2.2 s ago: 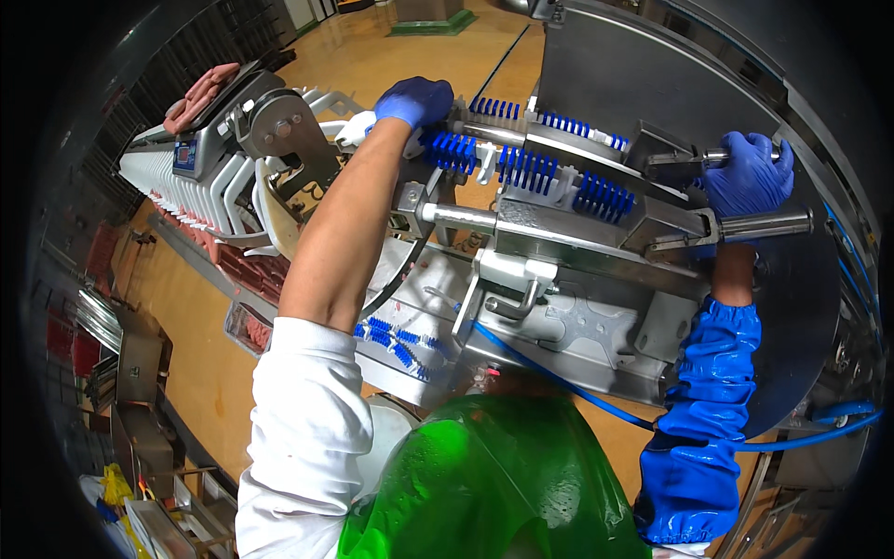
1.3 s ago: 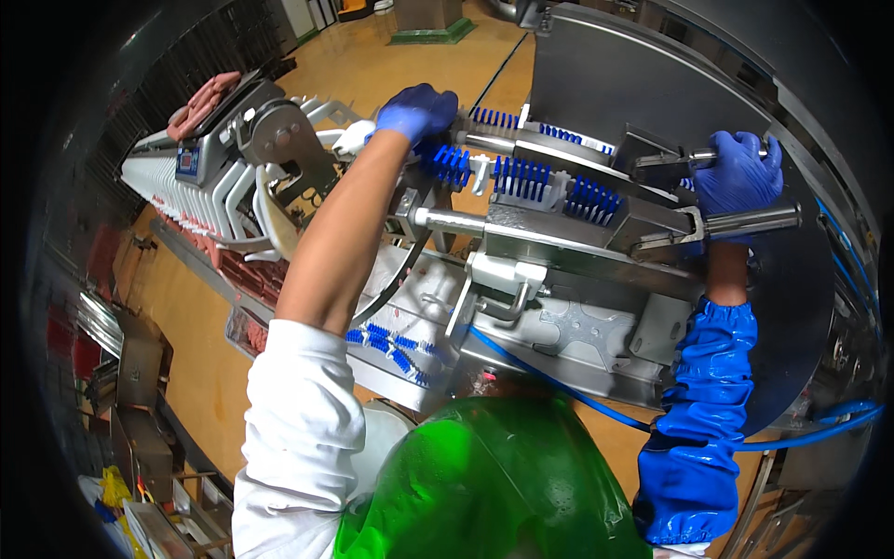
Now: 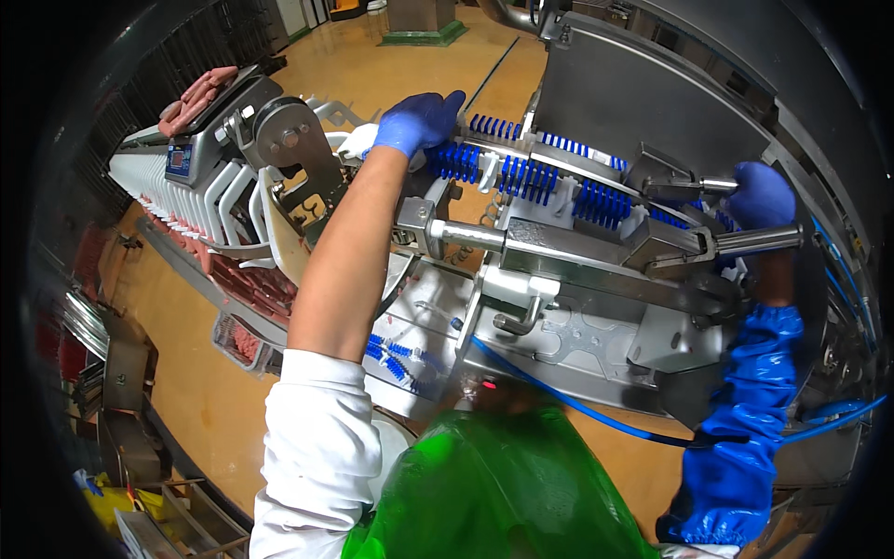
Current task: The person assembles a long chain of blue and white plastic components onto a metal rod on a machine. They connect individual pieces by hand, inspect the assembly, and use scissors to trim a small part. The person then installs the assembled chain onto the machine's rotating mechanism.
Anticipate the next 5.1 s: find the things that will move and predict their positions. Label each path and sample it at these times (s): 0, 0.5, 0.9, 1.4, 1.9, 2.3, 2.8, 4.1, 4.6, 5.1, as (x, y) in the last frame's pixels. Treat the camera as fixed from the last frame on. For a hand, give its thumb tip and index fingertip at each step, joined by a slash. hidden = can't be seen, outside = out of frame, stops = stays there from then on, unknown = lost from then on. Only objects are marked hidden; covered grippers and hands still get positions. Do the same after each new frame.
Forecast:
blue and white plastic chain: (531, 177) (520, 177) (519, 188) (523, 183) (543, 187) (582, 211) (582, 211) (528, 186) stops
steel lever handle: (715, 184) (710, 181) (712, 175) (710, 201) (707, 197) hidden hidden (715, 166) stops
left hand: (455, 90)/(435, 105) (432, 104)/(414, 112) (452, 107)/(426, 122) (450, 93)/(426, 108) (470, 100)/(449, 96) (703, 210)/(695, 196) (715, 222)/(718, 207) (463, 128)/(463, 120) (462, 127)/(459, 120) (453, 109)/(445, 101)
right hand: (743, 189)/(742, 179) (736, 181)/(737, 175) (739, 171)/(739, 165) (726, 202)/(729, 194) (715, 207)/(722, 198) (708, 206)/(708, 197) (756, 210)/(756, 197) (740, 133)/(748, 155) stops

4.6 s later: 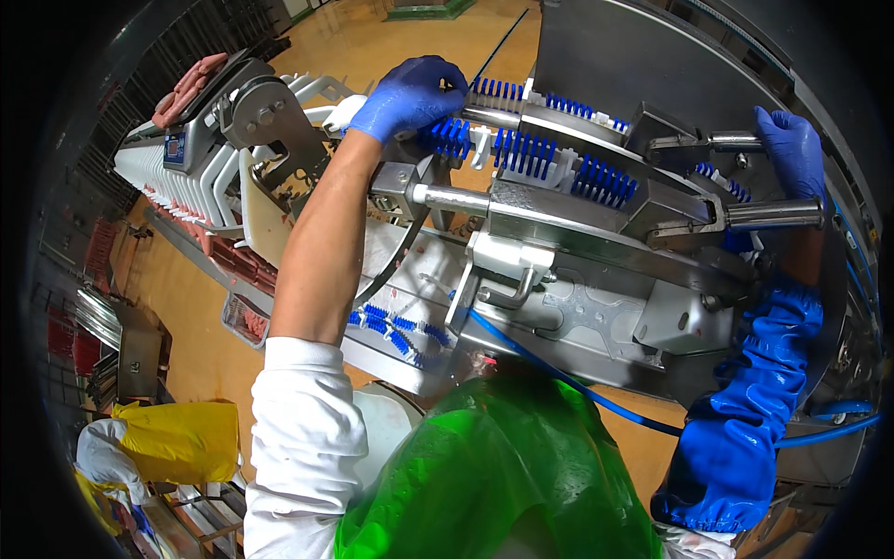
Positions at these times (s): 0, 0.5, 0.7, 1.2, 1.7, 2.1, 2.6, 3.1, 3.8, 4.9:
blue and white plastic chain: (528, 155) (525, 151) (524, 151) (521, 152) (519, 157) (524, 145) (527, 155) (567, 159) (561, 185) (561, 185)
steel lever handle: (731, 141) (732, 144) (728, 141) (725, 142) (721, 142) (711, 167) (728, 173) stops
left hand: (456, 96)/(455, 89) (447, 78)/(440, 70) (433, 78)/(416, 77) (414, 24)/(443, 65) (426, 31)/(438, 70) (433, 43)/(428, 51) (450, 72)/(419, 86) (427, 75)/(425, 64) (375, 81)/(386, 49) (403, 188)/(411, 202)
right hand: (758, 108)/(765, 132) (753, 107)/(766, 132) (736, 103)/(755, 126) (735, 105)/(751, 128) (733, 109)/(749, 129) (730, 162)/(735, 166) (741, 272)/(751, 256) (627, 495)/(613, 481) (684, 413)/(683, 408) (673, 392)/(673, 390)

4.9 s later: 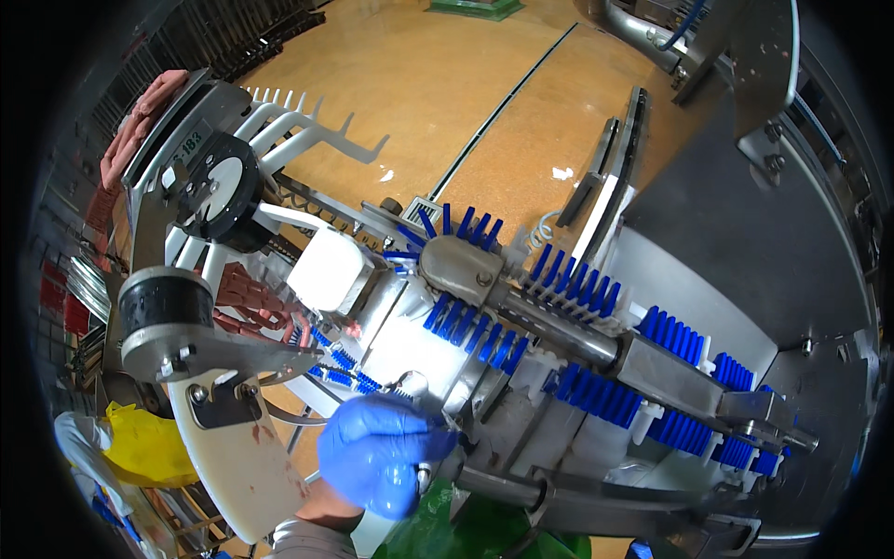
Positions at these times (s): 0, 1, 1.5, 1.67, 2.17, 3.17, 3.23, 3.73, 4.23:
blue and white plastic chain: (598, 393) (610, 303) (622, 372) stops
blue and white plastic chain: (342, 366) (342, 366) (342, 366) (342, 366) (342, 366) (315, 459) (310, 459) (457, 548) outside
left hand: (418, 450)/(428, 441) (536, 200)/(458, 177) (517, 289)/(452, 268) (492, 397)/(475, 382) (401, 509)/(395, 485) (328, 473)/(300, 449) (340, 467)/(309, 441) (429, 532)/(447, 495) outside/(406, 502)
right hand: (654, 513)/(655, 509) (650, 517)/(651, 511) outside outside (551, 499)/(553, 509) (312, 494)/(325, 485) (298, 507)/(312, 496) unknown

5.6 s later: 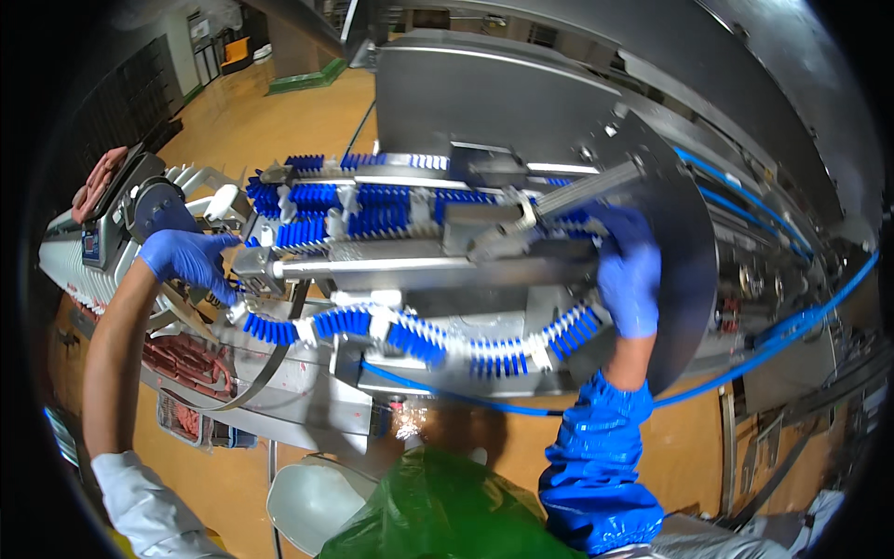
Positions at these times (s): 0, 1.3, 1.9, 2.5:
blue and white plastic chain: (412, 286) (389, 322) (403, 320) (432, 316)
left hand: (230, 300)/(237, 246) (220, 318)/(227, 279) (244, 308)/(251, 272) (258, 304)/(265, 271)
right hand: (615, 243)/(594, 209) (614, 263)/(601, 214) (614, 278)/(612, 259) (606, 259)/(603, 242)

